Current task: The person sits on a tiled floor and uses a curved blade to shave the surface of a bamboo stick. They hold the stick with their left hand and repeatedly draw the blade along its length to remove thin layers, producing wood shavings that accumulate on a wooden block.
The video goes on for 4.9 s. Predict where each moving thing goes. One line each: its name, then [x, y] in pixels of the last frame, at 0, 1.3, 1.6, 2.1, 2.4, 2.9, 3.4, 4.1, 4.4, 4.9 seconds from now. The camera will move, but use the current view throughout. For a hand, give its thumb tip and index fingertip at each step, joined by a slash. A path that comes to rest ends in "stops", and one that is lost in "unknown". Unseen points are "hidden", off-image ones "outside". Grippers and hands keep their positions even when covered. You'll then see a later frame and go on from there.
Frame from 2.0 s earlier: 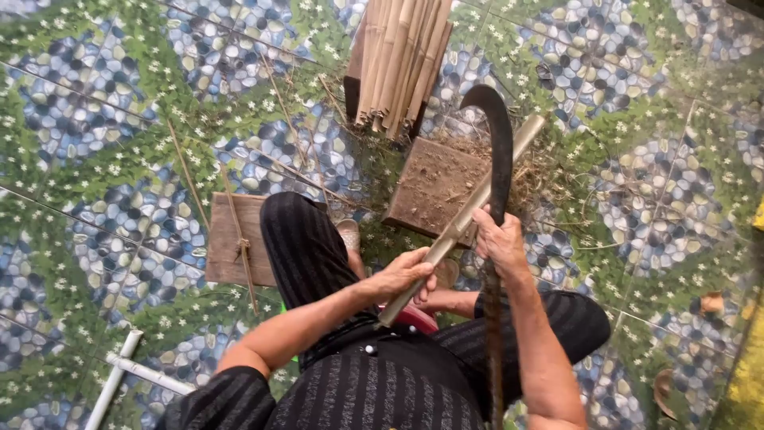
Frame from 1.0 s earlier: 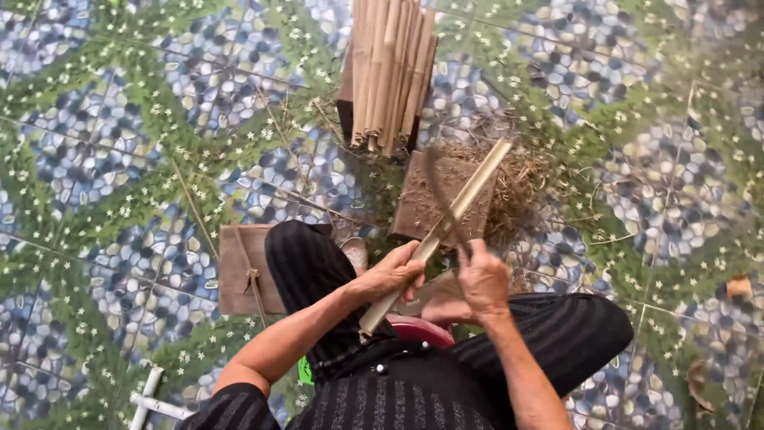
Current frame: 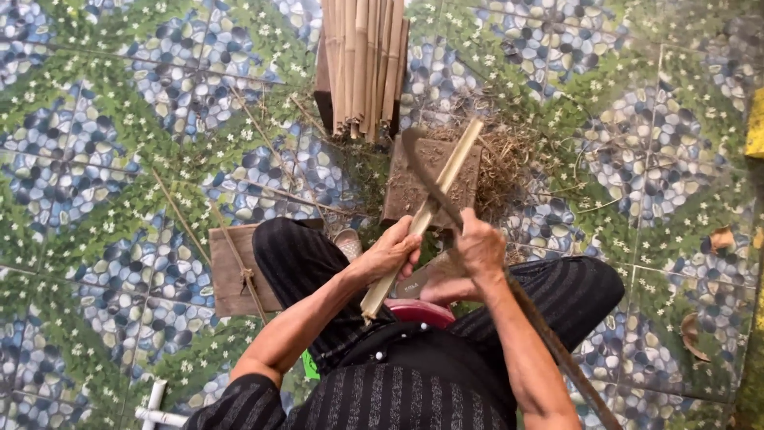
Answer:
split bamboo stick: [423, 219] [425, 236] [430, 247] [422, 242] [426, 249] [418, 236] [435, 240] [436, 251] [432, 245] [431, 257]
long-handled curved blade: [470, 239] [480, 241] [497, 225] [472, 247] [485, 229] [467, 245] [490, 227] [509, 215] [498, 230] [507, 215]
left hand: [423, 235]/[421, 245] [423, 253]/[425, 253] [426, 266]/[428, 264] [420, 257]/[421, 256] [425, 265]/[422, 277] [416, 251]/[418, 254] [434, 250]/[437, 237] [432, 267]/[429, 271] [432, 260]/[429, 262] [429, 274]/[429, 274]
right hand: [449, 228]/[461, 228] [473, 231]/[472, 235] [485, 214]/[486, 222] [457, 239]/[461, 240] [470, 221]/[473, 227] [450, 238]/[455, 238] [473, 224]/[484, 214] [498, 202]/[503, 207] [494, 220]/[489, 225] [491, 202]/[496, 209]

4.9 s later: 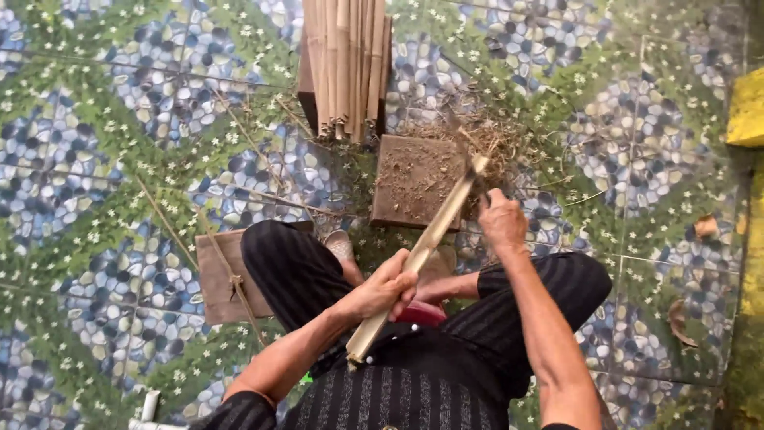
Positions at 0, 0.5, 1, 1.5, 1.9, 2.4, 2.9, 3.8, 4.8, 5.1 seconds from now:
split bamboo stick: [418, 258] [410, 241] [413, 262] [408, 259] [409, 238] [409, 241] [412, 235] [396, 245] [408, 254] [408, 226]
long-handled curved blade: [494, 213] [470, 239] [508, 204] [505, 213] [480, 234] [470, 239] [475, 230] [522, 200] [515, 201] [479, 233]
left hand: [417, 275]/[416, 275] [409, 257]/[409, 256] [411, 278]/[408, 277] [403, 279]/[402, 278] [409, 252]/[408, 255] [411, 253]/[410, 256] [407, 252]/[406, 251] [392, 263]/[392, 266] [401, 274]/[404, 271] [407, 237]/[409, 239]
right hand: [478, 200]/[483, 207] [458, 234]/[459, 229] [494, 193]/[499, 196] [496, 204]/[493, 209] [470, 224]/[466, 231] [459, 232]/[456, 235] [463, 222]/[462, 225] [510, 185]/[515, 192] [504, 187]/[508, 191] [467, 226]/[463, 232]

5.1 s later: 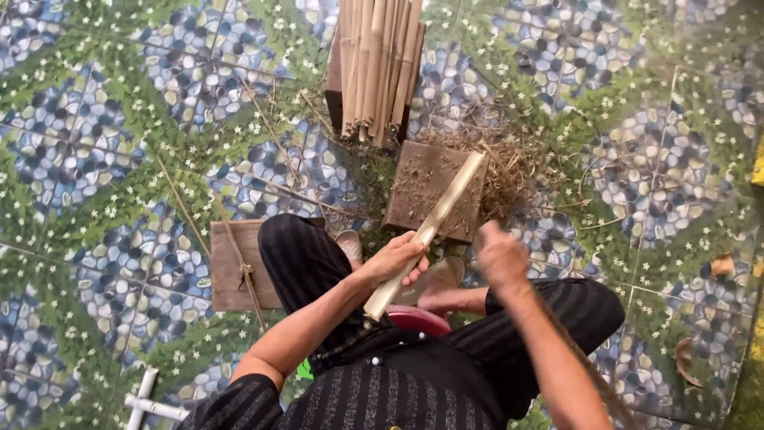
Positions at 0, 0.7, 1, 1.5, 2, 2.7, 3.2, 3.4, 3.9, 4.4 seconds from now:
split bamboo stick: [425, 235] [428, 238] [423, 269] [424, 233] [426, 234] [432, 250] [418, 247] [423, 233] [433, 240] [435, 235]
long-handled curved blade: [494, 248] [480, 259] [525, 223] [501, 235] [497, 238] [515, 227] [553, 216] [507, 237] [486, 242] [477, 254]
left hand: [423, 246]/[424, 248] [426, 240]/[432, 250] [420, 274]/[425, 285] [425, 245]/[426, 252] [428, 245]/[427, 250] [429, 262]/[427, 268] [410, 270]/[406, 276] [420, 250]/[417, 253] [430, 258]/[426, 266] [428, 255]/[431, 258]
right hand: [484, 240]/[478, 246] [471, 255]/[467, 254] [512, 212]/[512, 216] [488, 217]/[499, 224] [484, 230]/[492, 227] [505, 211]/[505, 217] [546, 201]/[546, 207] [501, 220]/[495, 230] [476, 233]/[479, 232] [468, 242]/[467, 242]

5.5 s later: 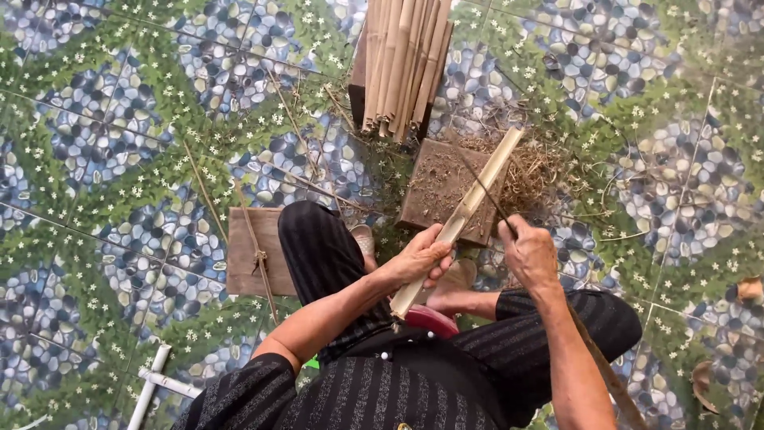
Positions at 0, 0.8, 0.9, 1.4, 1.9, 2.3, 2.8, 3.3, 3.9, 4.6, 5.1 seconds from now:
split bamboo stick: [456, 223] [456, 248] [455, 249] [448, 248] [445, 254] [441, 250] [434, 244] [436, 261] [436, 262] [442, 239] [443, 244]
long-handled curved blade: [521, 242] [517, 234] [513, 241] [503, 248] [517, 227] [508, 230] [531, 239] [555, 225] [550, 230] [492, 265] [494, 262]
left hand: [448, 244]/[454, 238] [448, 266]/[446, 271] [447, 266]/[446, 273] [443, 264]/[441, 272] [439, 272]/[438, 280] [432, 266]/[433, 269] [428, 259]/[430, 262] [421, 280]/[422, 285] [423, 272]/[426, 284] [440, 262]/[445, 253] [434, 260]/[443, 258]
right hand: [501, 227]/[505, 240] [506, 229]/[508, 227] [500, 229]/[501, 235] [494, 241]/[494, 242] [518, 219]/[516, 220] [510, 225]/[507, 225] [526, 229]/[519, 229] [546, 217]/[547, 221] [538, 219]/[537, 224] [474, 259]/[483, 257] [482, 257]/[488, 253]

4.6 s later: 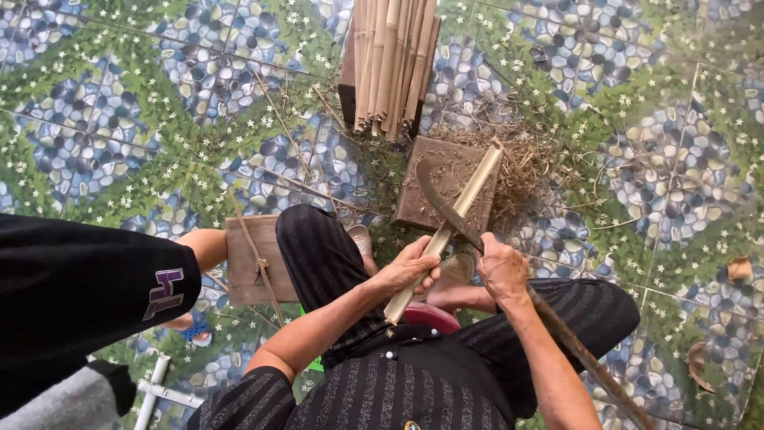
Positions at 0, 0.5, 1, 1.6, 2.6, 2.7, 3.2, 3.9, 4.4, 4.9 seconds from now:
split bamboo stick: [443, 235] [444, 241] [440, 256] [443, 249] [427, 252] [426, 246] [440, 259] [443, 223] [455, 218] [446, 231]
long-handled curved blade: [493, 259] [495, 256] [517, 234] [502, 246] [547, 220] [530, 226] [550, 217] [483, 258] [489, 255] [498, 244]
left hand: [442, 258]/[446, 249] [436, 257]/[445, 254] [427, 275]/[440, 269] [430, 268]/[444, 259] [417, 277]/[424, 256] [423, 266]/[428, 245] [427, 286]/[442, 276] [438, 254]/[428, 239] [457, 249]/[451, 236] [443, 260]/[440, 250]
right hand: [475, 254]/[483, 252] [482, 251]/[488, 247] [505, 222]/[509, 228] [488, 239]/[494, 241] [538, 208]/[537, 214] [520, 217]/[519, 224] [539, 206]/[541, 213] [480, 250]/[479, 250] [487, 246]/[481, 248] [494, 242]/[490, 239]

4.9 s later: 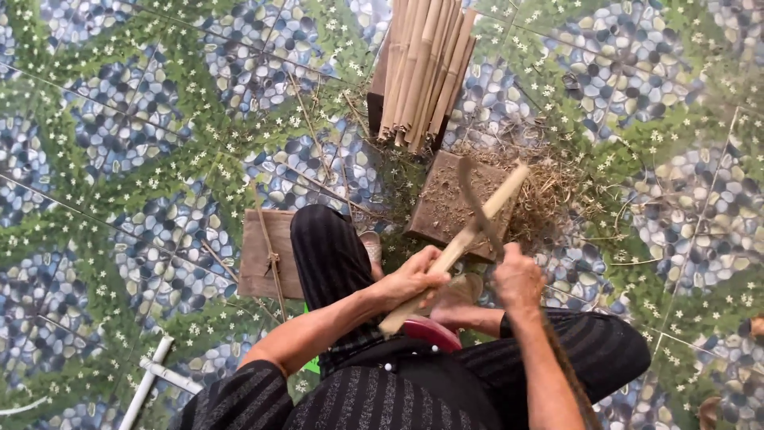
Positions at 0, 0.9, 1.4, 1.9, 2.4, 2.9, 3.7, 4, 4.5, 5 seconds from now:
split bamboo stick: [456, 248] [447, 274] [436, 272] [433, 272] [432, 273] [427, 283] [422, 287] [428, 270] [425, 266] [438, 259]
long-handled curved blade: [509, 268] [533, 256] [529, 252] [533, 246] [535, 248] [521, 250] [522, 246] [505, 256] [557, 251] [492, 268]
left hand: [451, 277]/[449, 266] [430, 289]/[430, 292] [427, 301]/[429, 286] [414, 312]/[417, 288] [407, 313]/[407, 292] [410, 320]/[412, 296] [402, 321]/[407, 295] [402, 310]/[407, 285] [395, 309]/[402, 289] [414, 295]/[416, 284]
right hand: [504, 265]/[500, 261] [525, 249]/[526, 244] [519, 242]/[520, 245] [526, 235]/[530, 234] [528, 234]/[529, 237] [509, 239]/[513, 243] [508, 236]/[514, 240] [496, 247]/[494, 250] [551, 232]/[553, 236] [478, 262]/[485, 259]

